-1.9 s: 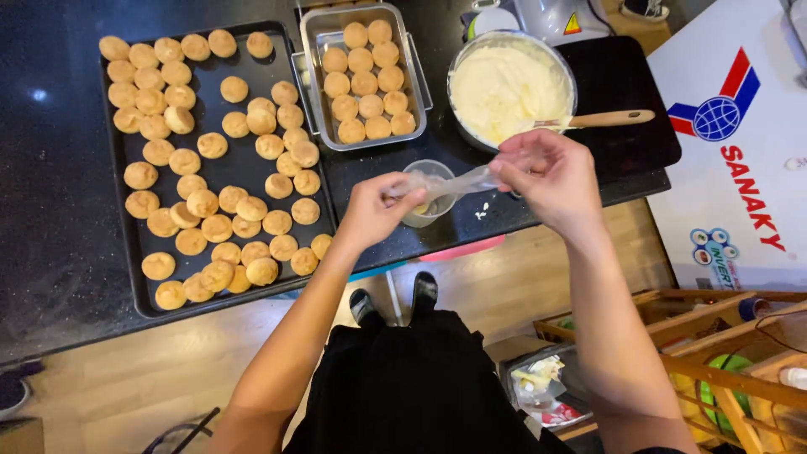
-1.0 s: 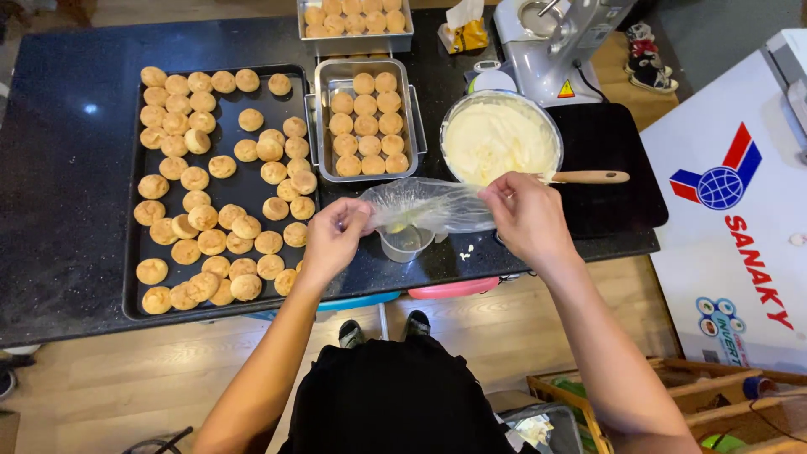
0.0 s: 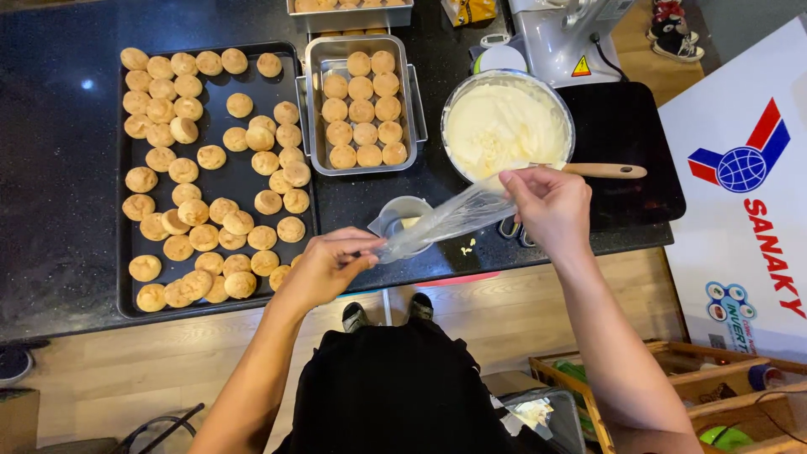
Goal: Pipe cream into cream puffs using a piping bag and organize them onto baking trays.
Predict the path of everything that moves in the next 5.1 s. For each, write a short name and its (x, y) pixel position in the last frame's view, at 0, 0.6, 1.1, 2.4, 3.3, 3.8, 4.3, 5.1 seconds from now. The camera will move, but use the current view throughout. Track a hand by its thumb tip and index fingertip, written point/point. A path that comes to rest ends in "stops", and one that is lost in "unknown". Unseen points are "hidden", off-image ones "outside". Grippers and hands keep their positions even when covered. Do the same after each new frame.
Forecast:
clear plastic piping bag: (444, 218) (432, 233) (392, 231) (373, 231) (368, 226) (375, 227) (439, 230) (490, 212)
clear plastic measuring cup: (405, 223) (405, 223) (405, 223) (405, 223) (366, 224) (371, 226) (435, 227) (493, 205)
wooden-handled spatula: (586, 169) (586, 169) (586, 169) (586, 169) (550, 152) (528, 178) (558, 125) (525, 168)
left hand: (376, 260)/(385, 241) (354, 238)/(363, 238) (337, 215)/(345, 215) (329, 237)/(339, 240) (390, 253)/(363, 225) (401, 259)/(384, 231) (441, 267)/(428, 206) (489, 254)/(481, 193)
right hand: (505, 176)/(504, 180) (500, 221)/(491, 232) (448, 216)/(444, 217) (419, 228)/(418, 235) (563, 140)/(604, 138) (544, 169)/(584, 177) (573, 123)/(608, 128) (559, 169)/(569, 193)

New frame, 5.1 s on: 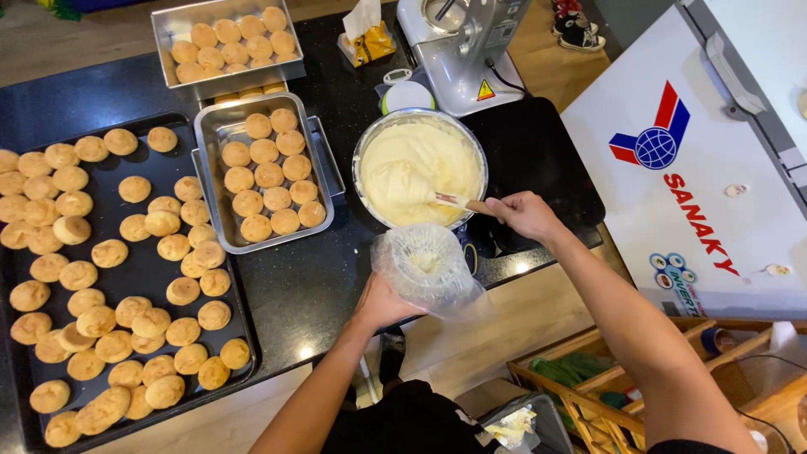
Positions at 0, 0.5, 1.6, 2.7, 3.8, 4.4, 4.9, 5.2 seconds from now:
clear plastic piping bag: (424, 265) (355, 246) (356, 293) (427, 277) (370, 254) (359, 282) (366, 269) (414, 265)
clear plastic measuring cup: (419, 270) (354, 251) (355, 301) (424, 282) (368, 260) (359, 290) (365, 274) (412, 268)
wooden-handled spatula: (456, 202) (477, 155) (371, 316) (469, 193) (465, 193) (382, 281) (461, 153) (464, 184)
left hand: (431, 310)/(411, 246) (367, 290)/(326, 236) (369, 349)/(335, 278) (425, 319)/(399, 243) (373, 299)/(334, 240) (374, 345)/(353, 283) (375, 311)/(342, 252) (405, 309)/(388, 240)
right hand: (487, 202)/(502, 223) (533, 156)/(538, 172) (417, 316)/(435, 307) (479, 193)/(506, 188) (517, 168)/(535, 173) (412, 284)/(433, 255) (496, 150)/(535, 131) (473, 180)/(501, 169)

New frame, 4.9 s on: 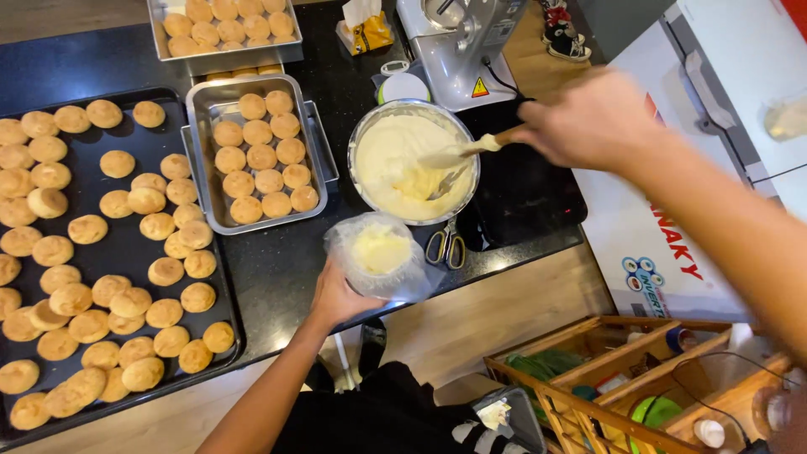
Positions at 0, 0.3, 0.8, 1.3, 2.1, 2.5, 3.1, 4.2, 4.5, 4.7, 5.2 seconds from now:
clear plastic piping bag: (378, 255) (424, 254) (422, 239) (349, 232) (356, 245) (370, 245) (425, 242) (369, 248) (347, 259) (329, 263) (317, 288)
clear plastic measuring cup: (376, 261) (421, 253) (421, 242) (346, 241) (351, 261) (367, 251) (425, 245) (367, 262) (340, 278) (322, 282) (312, 297)
wooden-handled spatula: (482, 145) (474, 178) (453, 196) (462, 163) (414, 234) (470, 137) (445, 196) (432, 219) (378, 265) (404, 243) (439, 197)
left hand: (386, 296)/(356, 238) (414, 295)/(401, 229) (419, 286)/(404, 222) (356, 282)/(316, 227) (375, 301)/(349, 260) (379, 291)/(353, 234) (425, 287)/(406, 218) (378, 300)/(338, 236) (370, 314)/(340, 264) (354, 316)/(337, 276) (340, 315)/(300, 274)
right hand: (515, 144)/(550, 128) (481, 176)/(508, 167) (474, 199)/(483, 219) (508, 172)/(512, 192) (473, 217)/(475, 201) (501, 134)/(530, 119) (467, 193)/(482, 204) (456, 208)/(486, 176) (438, 239)/(430, 224) (491, 218)/(477, 197) (454, 192)/(481, 200)

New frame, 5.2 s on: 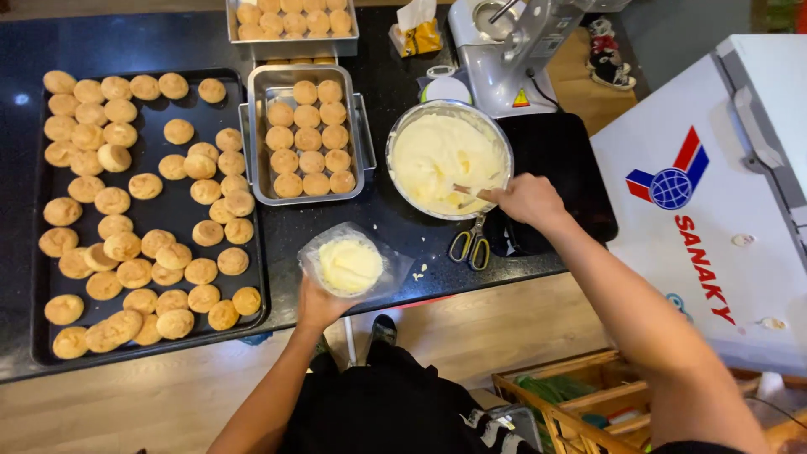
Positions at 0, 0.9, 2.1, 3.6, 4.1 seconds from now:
clear plastic piping bag: (351, 265) (360, 268) (253, 144) (471, 95) (488, 126)
wooden-handled spatula: (474, 193) (494, 207) stops
left hand: (368, 293)/(336, 250) (303, 252)/(317, 265) (105, 98)/(88, 67) (526, 59)/(477, 6) (539, 65)/(531, 27)
right hand: (489, 191)/(513, 202) (410, 265)/(393, 279) (436, 7)/(397, 46) (472, 63)/(443, 68) (525, 71)/(497, 65)

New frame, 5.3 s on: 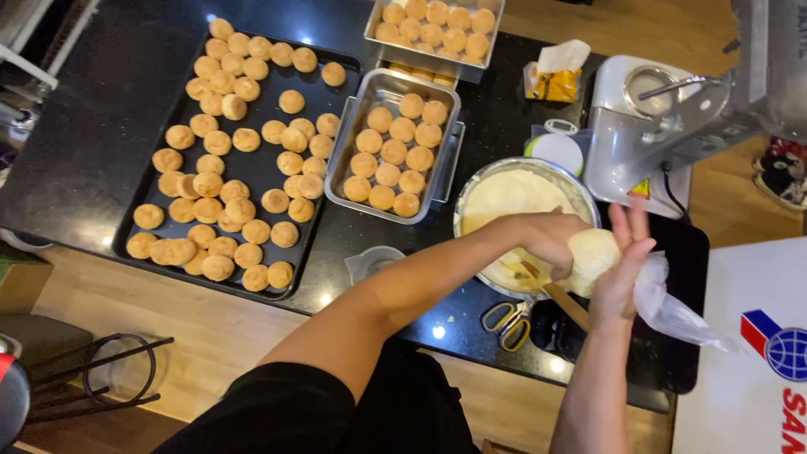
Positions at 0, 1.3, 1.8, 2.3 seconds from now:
golden cream puff: (218, 267) (218, 267) (223, 234) (244, 209)
left hand: (561, 279)/(595, 257) (280, 186)/(271, 163) (232, 235)/(177, 198) (270, 216)/(226, 171)
right hand: (660, 249)/(635, 212) (666, 288)/(656, 260) unknown

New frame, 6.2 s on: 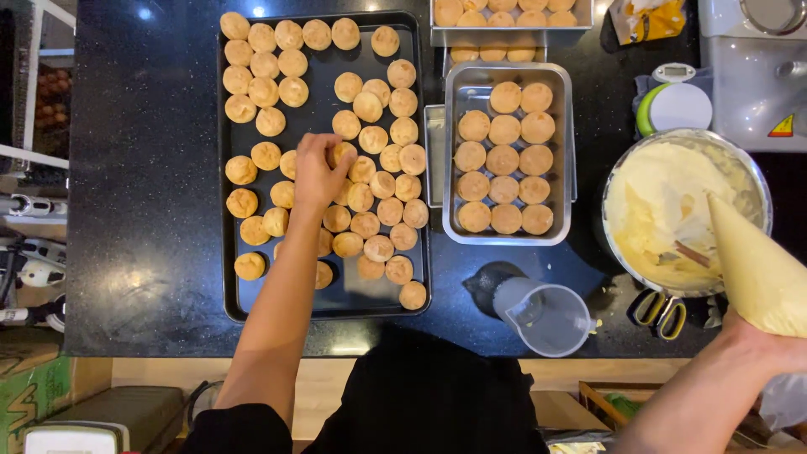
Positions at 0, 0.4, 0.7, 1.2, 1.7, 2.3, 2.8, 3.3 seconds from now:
clear plastic piping bag: hidden (774, 287) (776, 293) (774, 300) (768, 307) (774, 299) (778, 291) (767, 294)
golden cream puff: hidden hidden hidden hidden (383, 206) (695, 235) (702, 260) (679, 269)
golden cream puff: (342, 154) (329, 169) stops
left hand: (349, 155)/(336, 141) (380, 208)/(387, 187) (382, 194)/(375, 186) (388, 220)/(377, 199) (390, 203)/(381, 195) (690, 241)/(698, 213) (710, 265)/(708, 240) (690, 272)/(688, 248)

